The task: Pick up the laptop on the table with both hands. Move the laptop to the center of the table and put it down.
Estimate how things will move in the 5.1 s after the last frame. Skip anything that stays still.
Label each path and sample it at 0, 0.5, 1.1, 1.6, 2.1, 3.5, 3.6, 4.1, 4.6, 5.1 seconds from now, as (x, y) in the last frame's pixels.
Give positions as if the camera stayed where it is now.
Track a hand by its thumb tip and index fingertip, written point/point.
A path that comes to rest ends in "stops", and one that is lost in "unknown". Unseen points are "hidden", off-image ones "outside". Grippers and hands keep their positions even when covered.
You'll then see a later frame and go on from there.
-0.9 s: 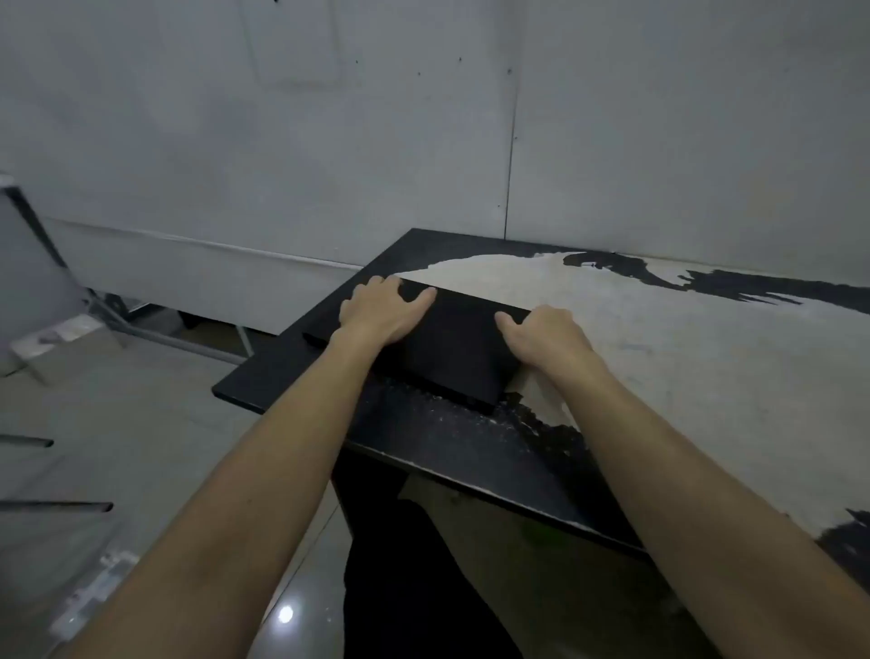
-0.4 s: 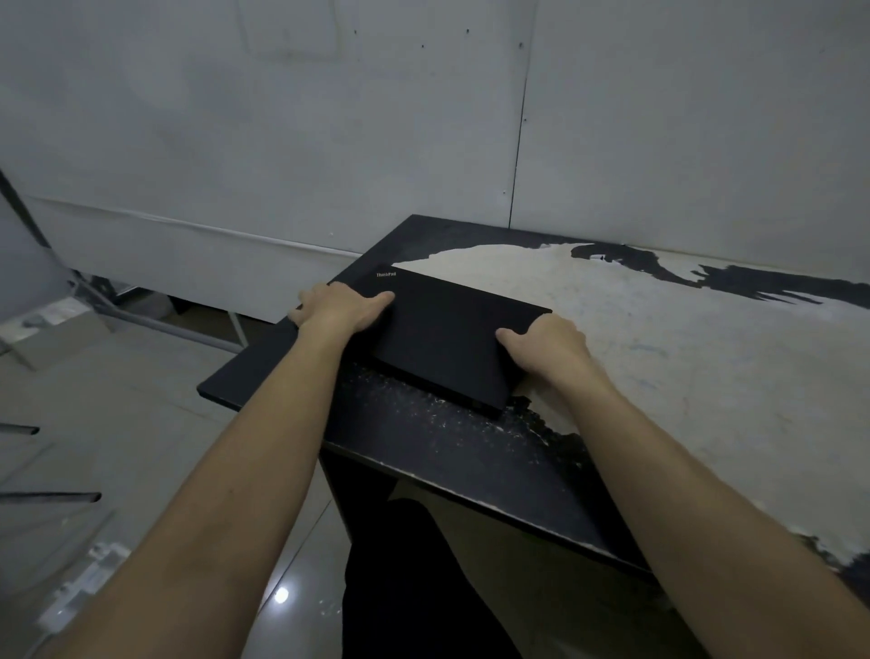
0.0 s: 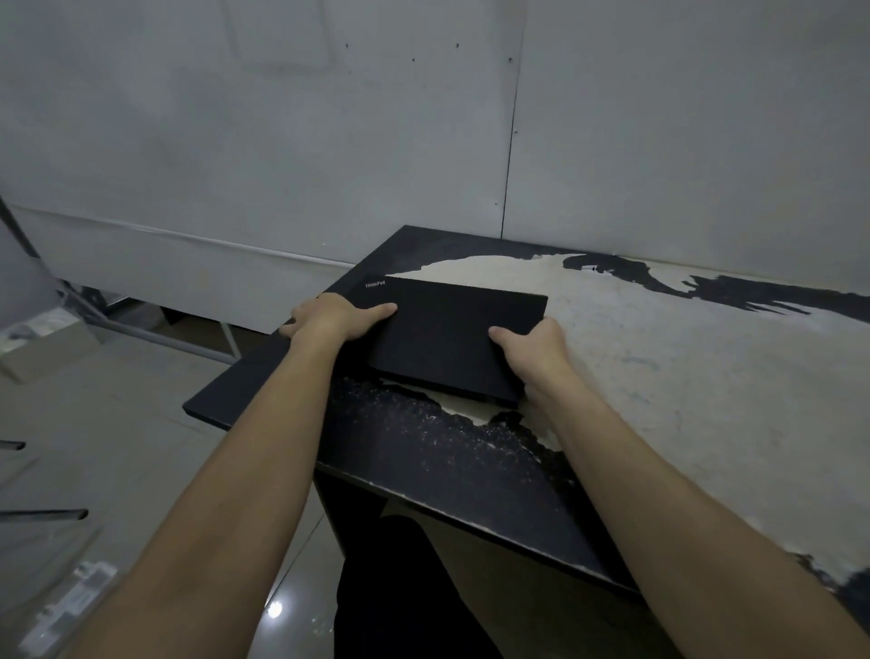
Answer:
black ThinkPad laptop: (438, 333) (479, 314) (621, 282) (640, 274) (661, 261) (673, 293) (675, 285) (704, 251) (687, 246) (692, 283)
left hand: (394, 307)/(334, 317) (431, 287)/(359, 287) (559, 250)/(508, 258) (566, 242)/(511, 223) (621, 250)/(597, 257) (598, 217)/(639, 255) (568, 211)/(624, 247) (623, 230)/(634, 239) (606, 238)/(613, 244) (603, 263)/(604, 268)
right hand: (490, 326)/(519, 327) (540, 301)/(559, 305) (699, 271)/(714, 273) (718, 281)/(736, 283) (721, 281)/(745, 291) (746, 268)/(717, 278) (754, 265)/(725, 268) (775, 265)/(767, 267) (844, 257)/(777, 268) (797, 286)/(784, 305)

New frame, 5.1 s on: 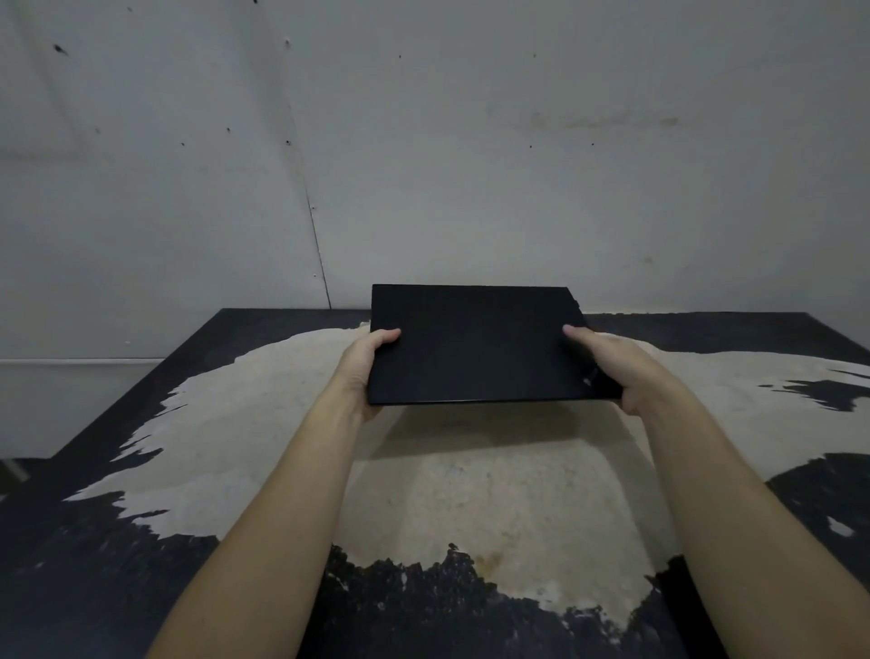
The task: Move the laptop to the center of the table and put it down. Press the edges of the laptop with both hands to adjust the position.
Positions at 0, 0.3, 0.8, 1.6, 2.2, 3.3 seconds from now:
black ThinkPad laptop: (483, 341) (496, 356) (502, 362) (506, 374) (514, 374) (515, 337)
left hand: (402, 335)/(407, 338) (424, 348)/(417, 346) (431, 351)/(412, 344) (439, 361)/(427, 365) (514, 415)/(494, 383) (511, 370)/(504, 346)
right hand: (560, 331)/(556, 348) (564, 351)/(577, 355) (566, 359)/(580, 365) (568, 366)/(597, 382) (530, 424)/(533, 377) (541, 370)/(534, 350)

